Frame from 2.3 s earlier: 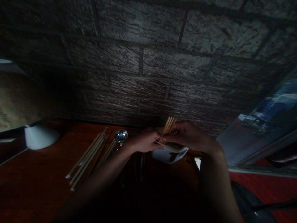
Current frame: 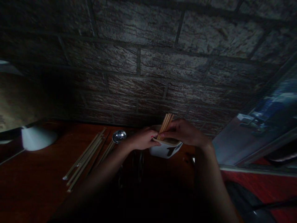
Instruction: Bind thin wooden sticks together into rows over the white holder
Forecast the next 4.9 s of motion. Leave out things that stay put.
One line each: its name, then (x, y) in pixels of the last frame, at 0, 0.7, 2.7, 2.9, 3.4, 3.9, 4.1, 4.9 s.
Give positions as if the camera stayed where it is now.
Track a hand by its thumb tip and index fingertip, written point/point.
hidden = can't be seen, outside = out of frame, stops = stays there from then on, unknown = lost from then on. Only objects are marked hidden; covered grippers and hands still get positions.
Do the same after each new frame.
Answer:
left hand: (160, 145)/(159, 143) (160, 145)/(159, 144) (161, 139)/(160, 140) (161, 139)/(161, 138) (163, 135)/(165, 133) (163, 137)/(163, 137) (162, 137)/(162, 139) (162, 134)/(163, 133)
right hand: (160, 136)/(158, 137) (158, 135)/(156, 135) (158, 131)/(158, 134) (159, 131)/(157, 133) (165, 128)/(162, 129) (165, 127)/(162, 129) stops

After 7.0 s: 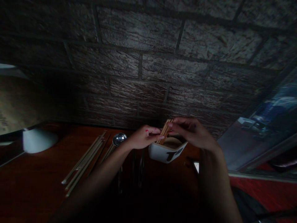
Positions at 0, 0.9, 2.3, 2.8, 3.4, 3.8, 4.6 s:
right hand: (169, 127)/(166, 130) (169, 129)/(166, 129) (165, 131)/(160, 129) (165, 132)/(161, 132) stops

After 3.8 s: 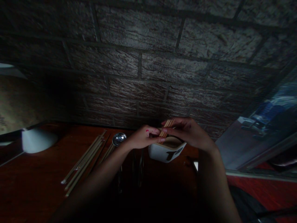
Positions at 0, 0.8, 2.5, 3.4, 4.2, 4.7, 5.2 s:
left hand: (165, 141)/(163, 143) (164, 141)/(165, 134) (163, 142)/(161, 144) (163, 142)/(155, 145) unknown
right hand: (165, 132)/(162, 128) (166, 133)/(164, 131) (163, 134)/(159, 130) (162, 131)/(158, 133) (162, 134)/(159, 136) stops

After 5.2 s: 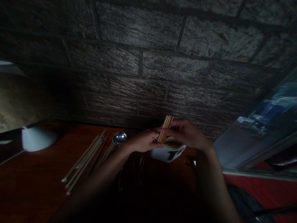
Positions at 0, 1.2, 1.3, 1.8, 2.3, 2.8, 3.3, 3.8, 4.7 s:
right hand: (162, 131)/(160, 135) (161, 134)/(162, 139) (161, 134)/(162, 139) (161, 135)/(162, 140) (160, 131)/(162, 136) (160, 130)/(161, 135) (159, 132)/(162, 137) (159, 136)/(160, 137) (164, 124)/(163, 128)

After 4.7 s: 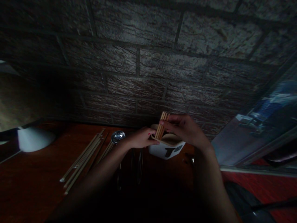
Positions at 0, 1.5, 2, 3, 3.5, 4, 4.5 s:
left hand: (160, 144)/(157, 143) (161, 143)/(159, 139) (159, 131)/(160, 127) (162, 130)/(163, 128) (162, 130)/(163, 128) (162, 132)/(163, 131) (163, 133)/(164, 131)

